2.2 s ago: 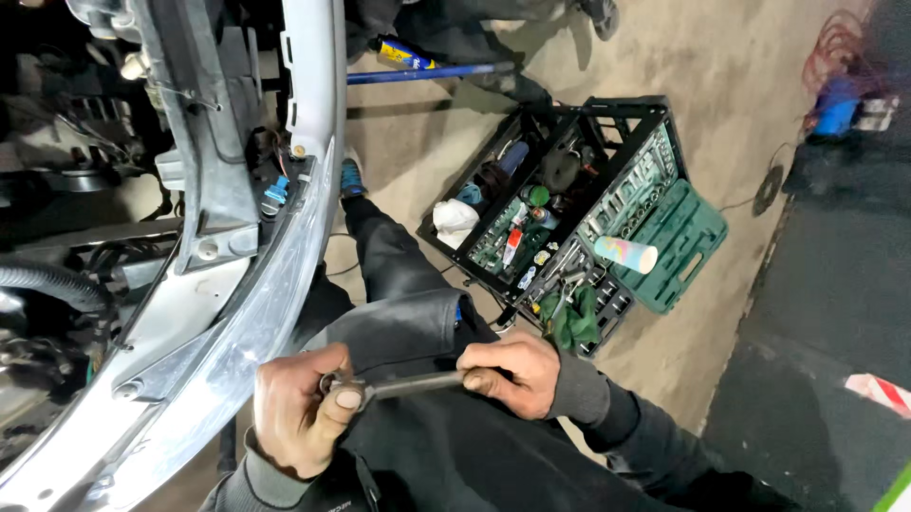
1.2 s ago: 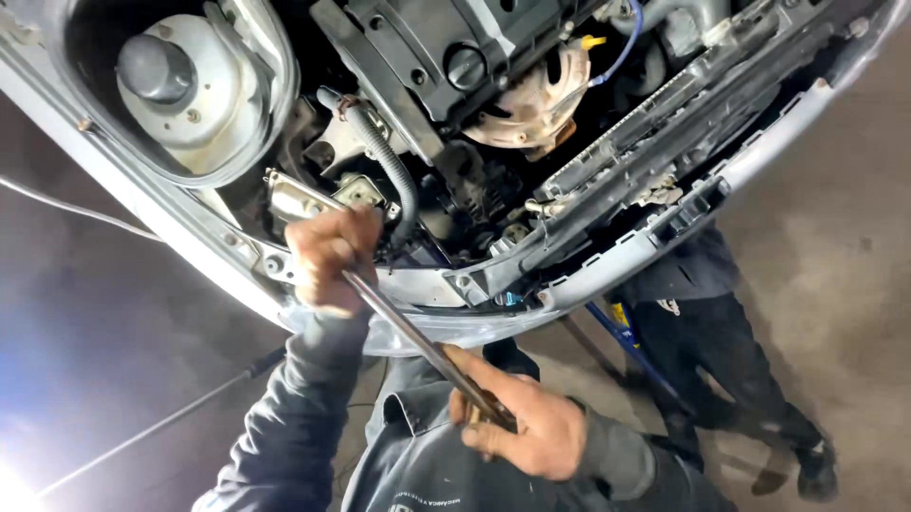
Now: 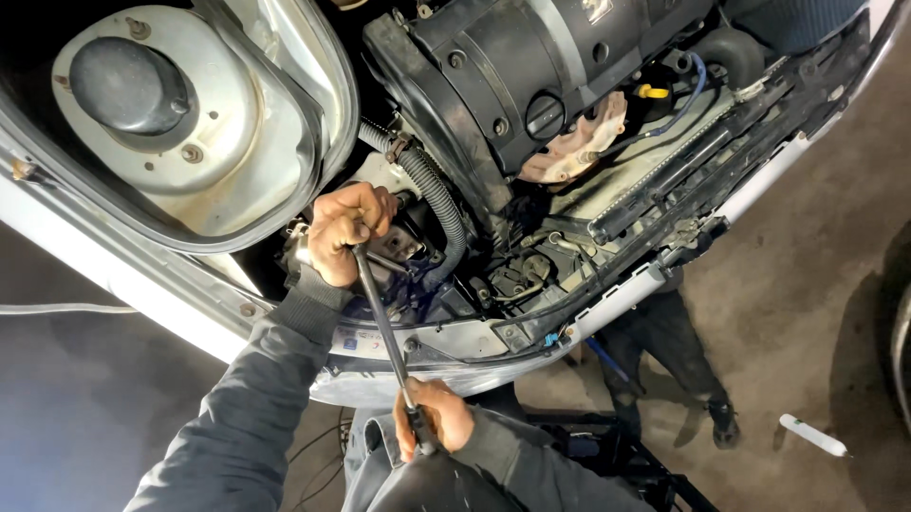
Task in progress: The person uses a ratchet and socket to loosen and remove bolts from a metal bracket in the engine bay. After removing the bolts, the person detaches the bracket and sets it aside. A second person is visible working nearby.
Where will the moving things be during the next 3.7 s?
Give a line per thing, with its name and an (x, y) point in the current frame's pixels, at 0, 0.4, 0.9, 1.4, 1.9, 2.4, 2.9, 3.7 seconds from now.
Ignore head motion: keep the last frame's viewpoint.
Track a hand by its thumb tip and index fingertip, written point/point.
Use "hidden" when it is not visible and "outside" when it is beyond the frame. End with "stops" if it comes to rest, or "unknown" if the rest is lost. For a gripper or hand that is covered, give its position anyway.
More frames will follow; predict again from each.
long ratchet handle with black grip: (390, 341) (440, 349) (443, 352) (513, 248) (469, 309) (436, 381) (432, 332) (429, 262)
steel socket with extension bar: hidden hidden hidden hidden (336, 232) (320, 255) (358, 157) hidden
gray corrugated hose: (436, 196) (436, 196) (436, 196) (436, 196) (436, 196) (358, 202) hidden hidden
left hand: (363, 236)/(367, 232) (351, 227)/(361, 236) (364, 235)/(378, 252) (355, 243)/(385, 265) (332, 278)/(351, 291) (331, 326)/(336, 337) (347, 246)/(355, 259) (383, 170)/(383, 157)
right hand: (414, 386)/(405, 426) (492, 389)/(484, 431) (484, 404)/(494, 448) (594, 238)/(620, 238) (565, 263)/(549, 279) (366, 219)/(354, 166) (387, 237)/(365, 213) (466, 297)/(439, 295)

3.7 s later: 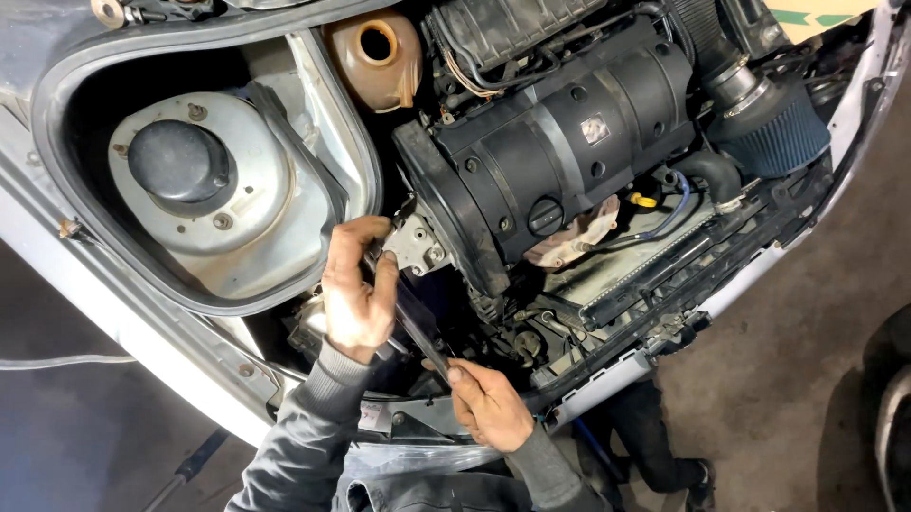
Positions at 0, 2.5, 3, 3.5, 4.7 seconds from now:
long ratchet handle with black grip: (424, 338) (287, 398) (347, 377) (414, 359) (400, 359)
steel socket with extension bar: hidden (351, 271) (386, 263) (357, 252) hidden
left hand: (390, 259)/(391, 246) (352, 246)/(321, 273) (383, 249)/(358, 266) (350, 237)/(335, 262) (403, 243)/(385, 252)
right hand: (456, 372)/(430, 364) (302, 507)/outside (357, 482)/outside (511, 411)/(476, 412) (428, 426)/(424, 457)

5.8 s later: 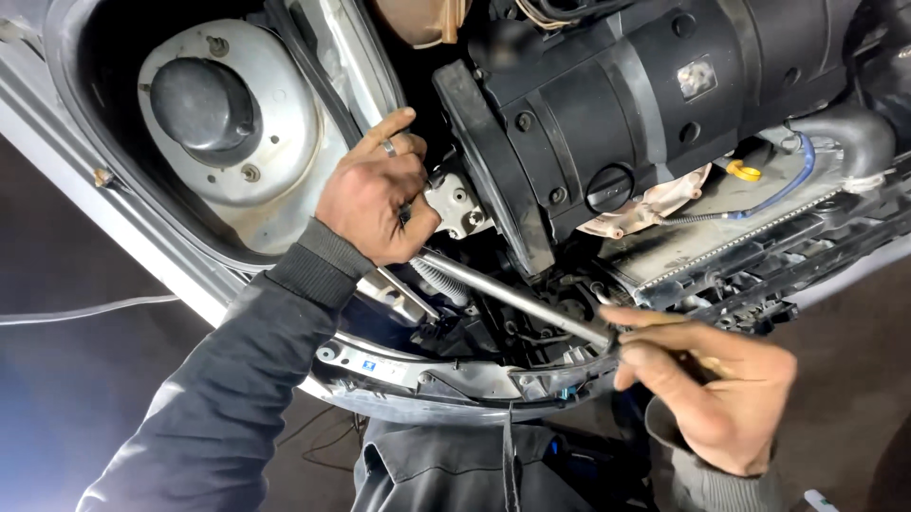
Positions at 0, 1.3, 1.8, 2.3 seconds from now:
long ratchet handle with black grip: (534, 309) (470, 87) (492, 58) (490, 82)
left hand: (417, 198)/(406, 202) (414, 180)/(402, 86) (423, 176)/(392, 158) (387, 192)/(382, 162)

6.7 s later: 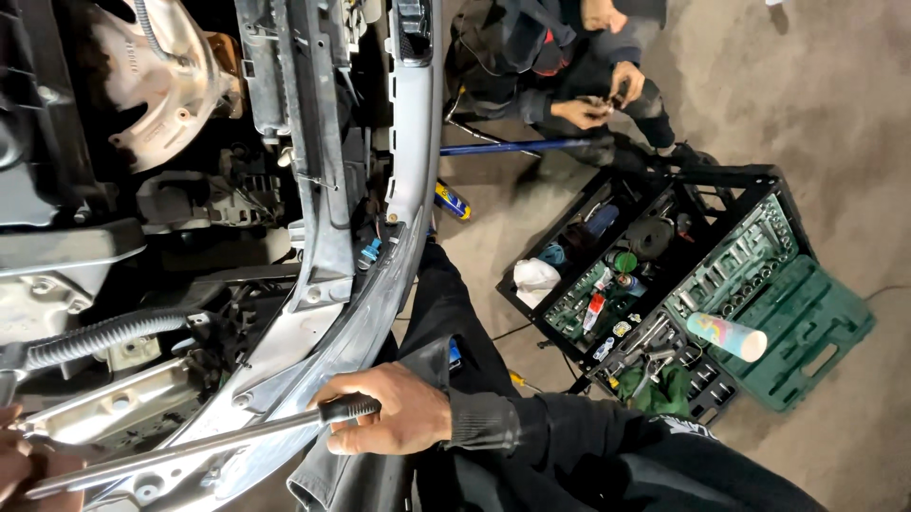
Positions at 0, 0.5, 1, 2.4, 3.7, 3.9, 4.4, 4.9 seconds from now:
long ratchet handle with black grip: (199, 448) (201, 445) (212, 425) (184, 367) (91, 299) (194, 347) (224, 409) (191, 432)
steel socket with extension bar: hidden (6, 364) (53, 360) hidden outside outside (51, 325) (78, 300)
left hand: (35, 452)/(53, 454) (53, 443)/(32, 437) (96, 426)/(77, 422) (65, 370)/(34, 362) (8, 350)/outside (97, 366)/(57, 378) (129, 398)/(109, 380) (108, 389)/(97, 359)
right hand: (338, 449)/(318, 413) (296, 478)/(307, 440) (282, 433)/(303, 421) (272, 382)/(275, 356) (158, 306)/(175, 277) (259, 362)/(267, 322) (298, 448)/(309, 416) (265, 485)/(271, 451)

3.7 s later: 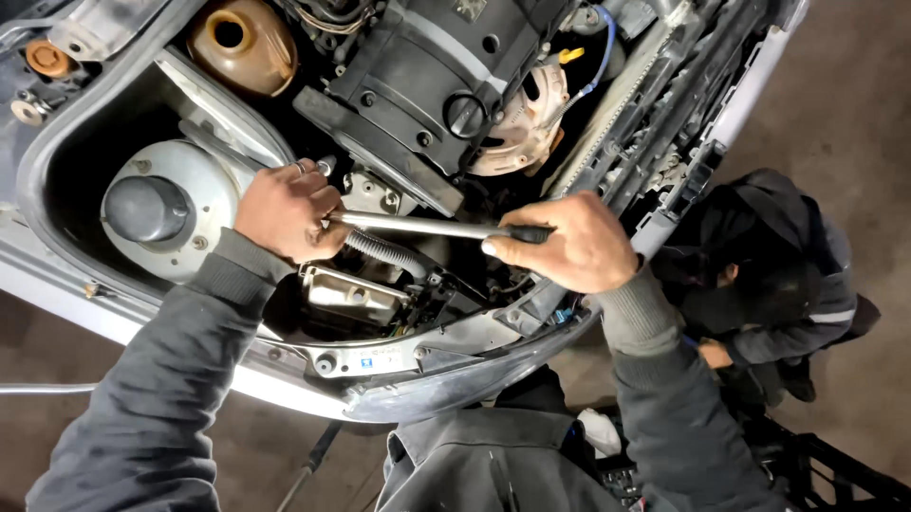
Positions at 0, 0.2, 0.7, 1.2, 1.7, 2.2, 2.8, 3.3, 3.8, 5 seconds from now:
long ratchet handle with black grip: (430, 228) (460, 294) (419, 347) (365, 347) (372, 347) (422, 354) (386, 123) (373, 142) (446, 268) (634, 476)
steel socket with extension bar: (320, 171) (353, 211) (373, 224) (380, 218) (382, 219) (386, 227) (384, 197) hidden hidden (549, 396)
left hand: (342, 223)/(323, 220) (376, 265)/(353, 257) (371, 297)/(371, 278) (351, 282)/(358, 259) (346, 287)/(364, 265) (367, 299)/(362, 276) (386, 222)/(386, 234) (357, 211)/(347, 232) (343, 273)/(342, 287) (554, 402)/(559, 394)
right hand: (497, 259)/(499, 248) (520, 331)/(526, 310) (452, 410)/(459, 393) (381, 423)/(387, 402) (383, 415)/(392, 412) (448, 423)/(462, 423) outside (364, 18)/outside (619, 207)/(623, 259) (608, 495)/(599, 502)

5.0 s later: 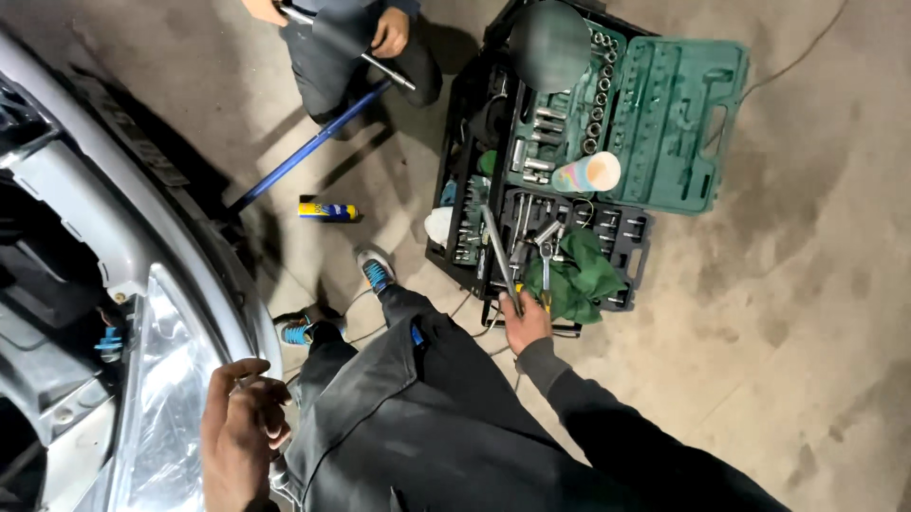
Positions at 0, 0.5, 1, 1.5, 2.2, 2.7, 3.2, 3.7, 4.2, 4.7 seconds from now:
long ratchet handle with black grip: (501, 259) (526, 246) hidden hidden hidden hidden hidden hidden hidden hidden
steel socket with extension bar: (251, 387) (259, 438) outside outside outside outside outside outside outside outside
left hand: (254, 388)/(269, 366) (273, 413)/(266, 391) outside outside outside outside outside outside outside outside
right hand: (501, 297)/(512, 303) (532, 281)/(542, 295) unknown

